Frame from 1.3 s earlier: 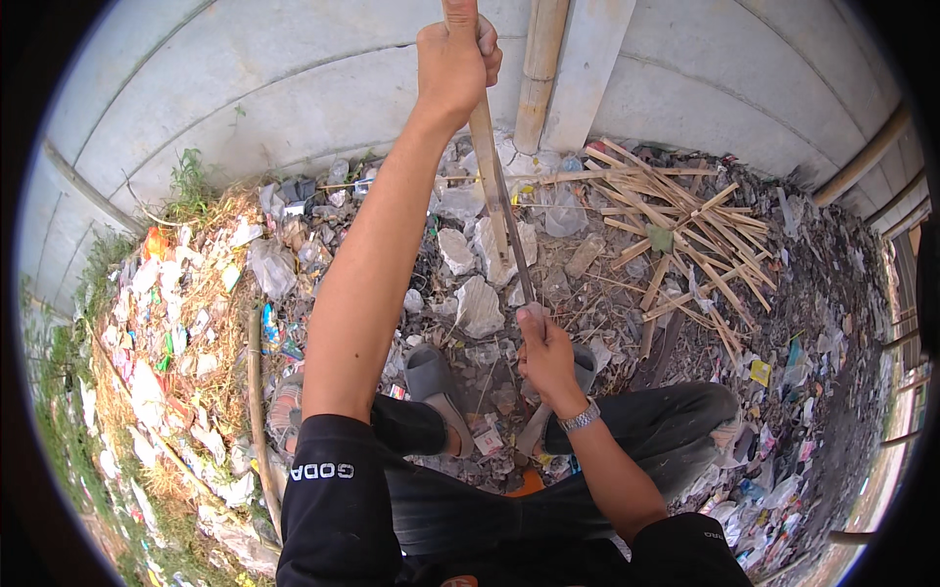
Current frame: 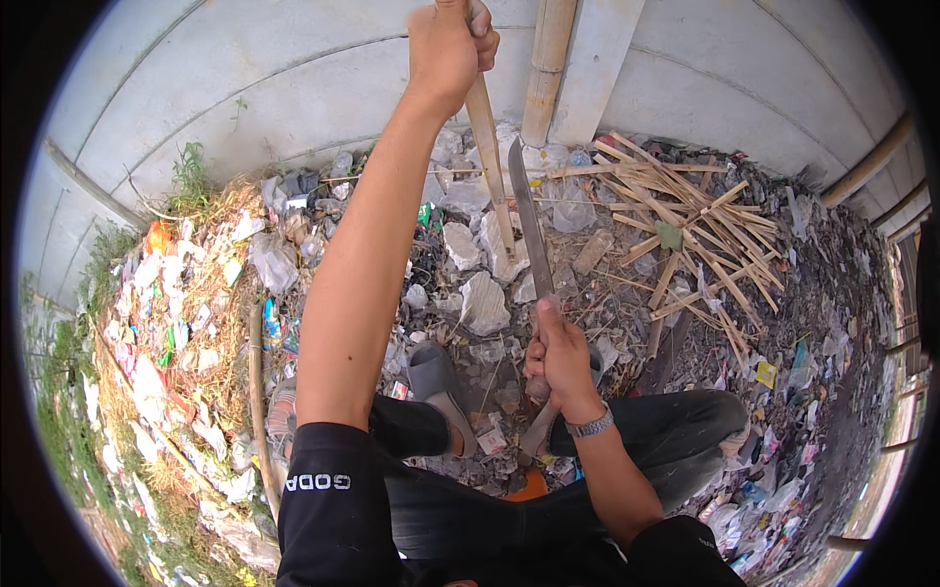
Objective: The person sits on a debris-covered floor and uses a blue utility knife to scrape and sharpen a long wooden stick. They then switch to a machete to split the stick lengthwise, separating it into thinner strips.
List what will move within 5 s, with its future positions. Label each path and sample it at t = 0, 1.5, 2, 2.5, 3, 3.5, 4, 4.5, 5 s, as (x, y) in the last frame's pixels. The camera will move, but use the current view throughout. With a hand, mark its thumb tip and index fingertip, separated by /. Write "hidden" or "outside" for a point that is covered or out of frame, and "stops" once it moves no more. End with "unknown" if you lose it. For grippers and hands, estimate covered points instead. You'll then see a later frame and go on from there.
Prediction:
long bamboo stick: (479, 114) (491, 142) (470, 121) (463, 127) (505, 200) (500, 162) (478, 137) (469, 152) (478, 173)
machete: (535, 249) (553, 220) (606, 195) (557, 188) (551, 221) (535, 302) (517, 296) (524, 279) (578, 238)
left hand: outside/(464, 35) outside/(472, 21) outside/(460, 34) outside/(446, 34) outside/(514, 8) outside/(500, 15) outside/(465, 21) outside/(433, 12) outside/(433, 3)
right hand: (546, 299)/(539, 333) (528, 305)/(529, 321) (555, 277)/(541, 297) (527, 279)/(528, 286) (547, 283)/(539, 299) (536, 320)/(533, 348) (518, 327)/(517, 356) (525, 319)/(524, 331) (540, 299)/(535, 314)

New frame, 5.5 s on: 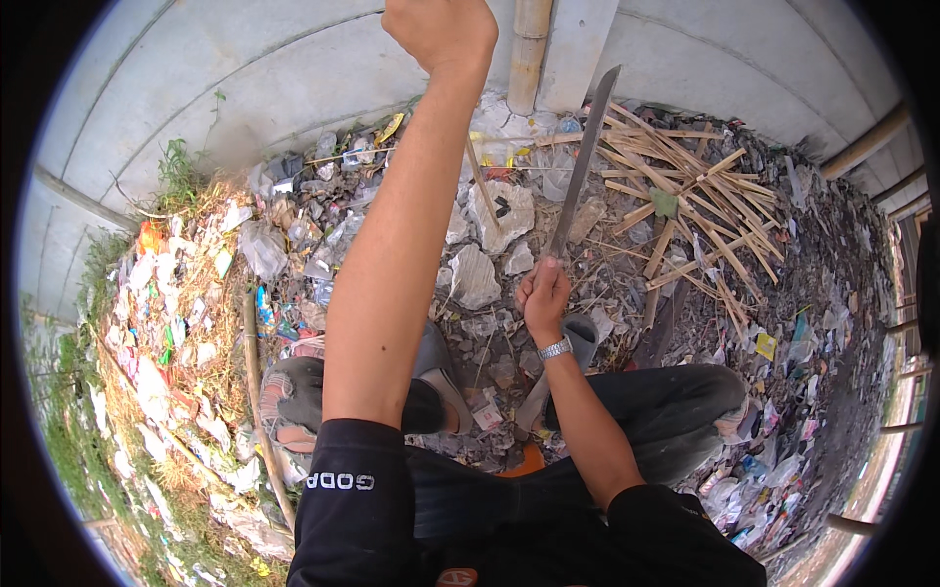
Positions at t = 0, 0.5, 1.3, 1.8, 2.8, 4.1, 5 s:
long bamboo stick: (472, 153) (475, 135) (454, 72) (440, 74) (485, 66) (462, 71) (492, 65)
machete: (574, 191) (564, 201) (500, 158) (600, 143) (541, 241) (705, 175) (558, 264)
left hand: outside outside outside/(424, 3) outside/(412, 18) outside outside/(445, 0) outside
right hand: (548, 262)/(532, 285) (555, 254)/(539, 282) (515, 238)/(513, 280) (617, 205)/(578, 247) (579, 273)/(554, 315) (722, 242)/(654, 276) (575, 278)/(557, 317)

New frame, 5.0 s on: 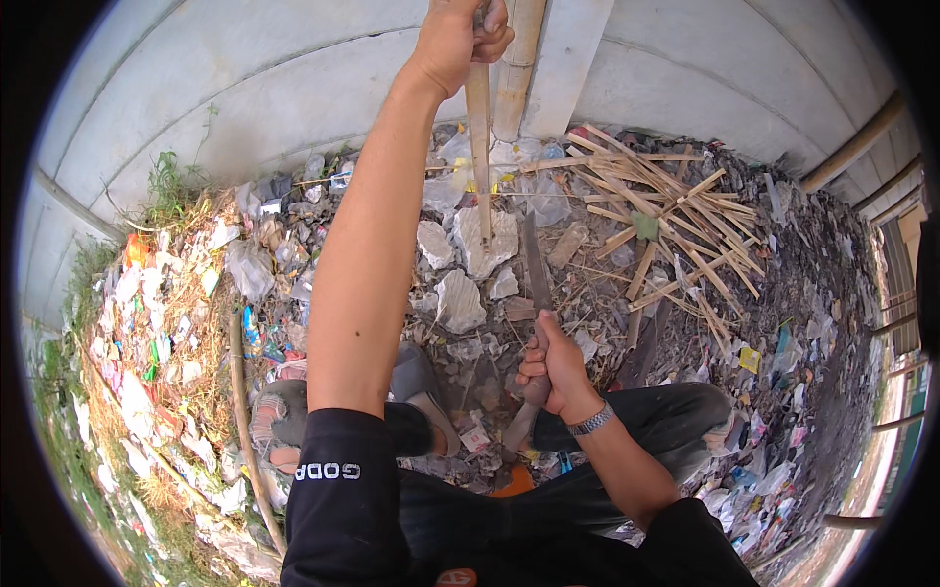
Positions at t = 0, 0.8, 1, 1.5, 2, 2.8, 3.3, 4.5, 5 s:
long bamboo stick: (477, 100) (454, 104) (476, 98) (475, 90) (465, 87) (469, 99) (467, 104) (458, 134) (472, 157)
machete: (539, 291) (767, 189) (568, 219) (661, 194) (720, 189) (555, 199) (501, 283) (494, 279) (502, 263)
left hand: outside/(475, 25) outside/(439, 35) outside/(467, 36) outside/(468, 38) outside/(462, 37) outside/(467, 46) outside/(461, 45) outside/(450, 26) outside/(463, 22)
right hand: (555, 303)/(539, 342) (754, 268)/(667, 282) (571, 310)/(540, 338) (593, 286)/(552, 310) (625, 278)/(577, 296) (568, 269)/(536, 311) (508, 314)/(511, 345) (500, 308)/(495, 332) (494, 314)/(492, 334)

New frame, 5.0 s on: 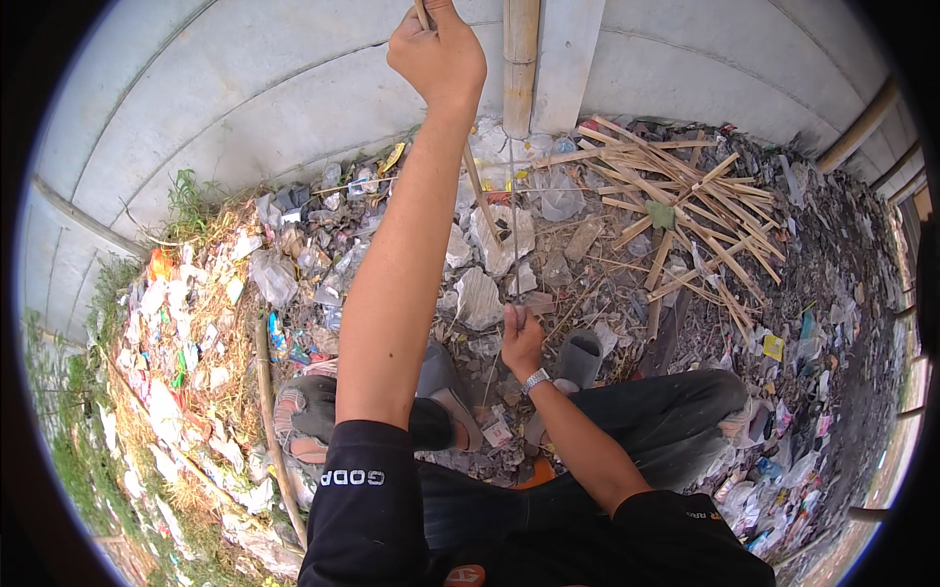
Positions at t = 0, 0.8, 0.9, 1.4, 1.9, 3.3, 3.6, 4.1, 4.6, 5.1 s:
long bamboo stick: (468, 156) (449, 126) (441, 130) (434, 126) (419, 134) (441, 133) (452, 134) (451, 131) (458, 137) (466, 134)
machete: (515, 257) (526, 274) (539, 240) (529, 284) (512, 301) (532, 248) (691, 164) (660, 165) (543, 177) (514, 279)
left hand: outside/(447, 29) outside/(427, 31) outside/(419, 40) outside/(407, 44) (341, 13)/(387, 58) (380, 13)/(418, 53) (404, 11)/(434, 48) outside/(428, 35) outside/(429, 29) outside/(426, 30)
right hand: (510, 307)/(511, 327) (525, 300)/(520, 330) (533, 280)/(524, 311) (529, 310)/(525, 341) (517, 322)/(513, 351) (547, 283)/(540, 323) (623, 254)/(579, 276) (630, 233)/(591, 262) (558, 242)/(537, 284) (518, 312)/(512, 342)

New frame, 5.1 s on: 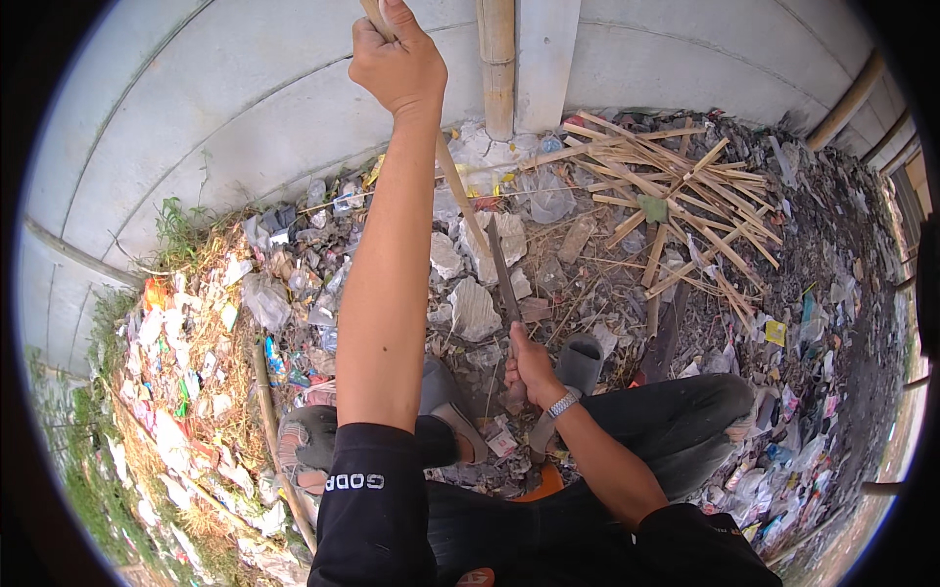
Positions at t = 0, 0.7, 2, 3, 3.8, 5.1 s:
long bamboo stick: (442, 150) (429, 152) (426, 147) (417, 161) (403, 74) (439, 186)
machete: (507, 291) (553, 238) (524, 289) (484, 285) (514, 205) (528, 238)
left hand: outside/(391, 40) outside/(362, 32) outside/(363, 29) (367, 17)/(382, 43) (412, 51)/(417, 76) (402, 30)/(415, 60)
right hand: (513, 324)/(510, 355) (556, 286)/(544, 319) (523, 324)/(530, 346) (498, 323)/(497, 349) (532, 271)/(528, 316) (547, 291)/(542, 330)

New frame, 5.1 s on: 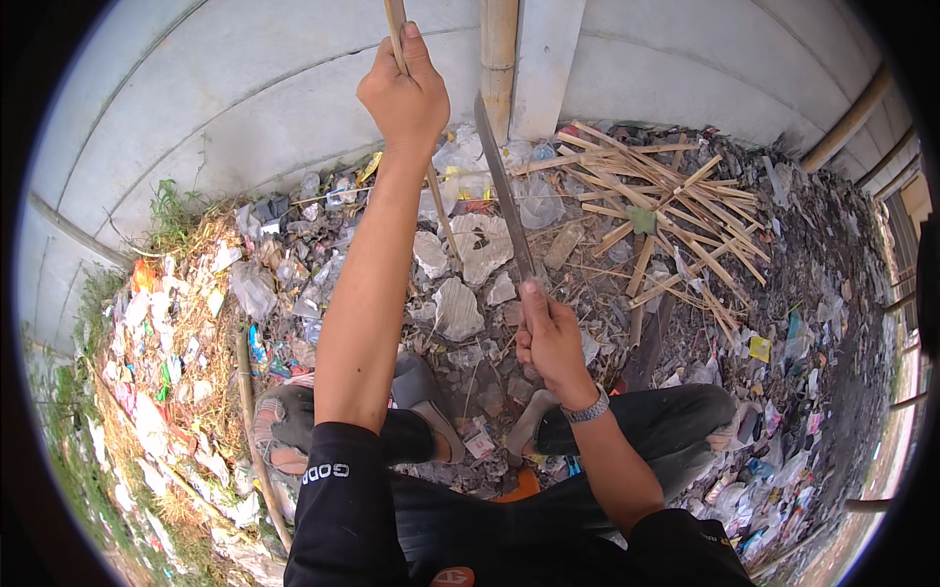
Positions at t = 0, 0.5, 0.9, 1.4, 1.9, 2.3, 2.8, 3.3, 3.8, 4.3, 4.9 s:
long bamboo stick: (432, 176) (449, 155) (447, 163) (387, 156) (376, 160) (394, 156) (394, 160) (351, 104) (330, 152) (295, 177) (345, 193)
machete: (515, 235) (651, 180) (528, 246) (502, 266) (507, 313) (461, 274) (548, 245) (703, 344) (648, 397) stops
left hand: (409, 25)/(419, 55) (428, 5)/(436, 42) (426, 12)/(436, 48) (313, 50)/(344, 76) (304, 55)/(336, 82) (331, 43)/(359, 74) (327, 51)/(355, 82) (343, 70)/(373, 102) (308, 106)/(344, 139) (310, 148)/(305, 155) (270, 125)/(308, 159)
right hand: (531, 288)/(524, 326) (606, 265)/(561, 301) (537, 291)/(527, 326) (500, 297)/(500, 328) (496, 335)/(503, 353) (466, 323)/(474, 338) (561, 306)/(570, 320) (694, 382)/(708, 385) (519, 555)/(502, 516) (570, 517)/(556, 502) (636, 427)/(641, 417)

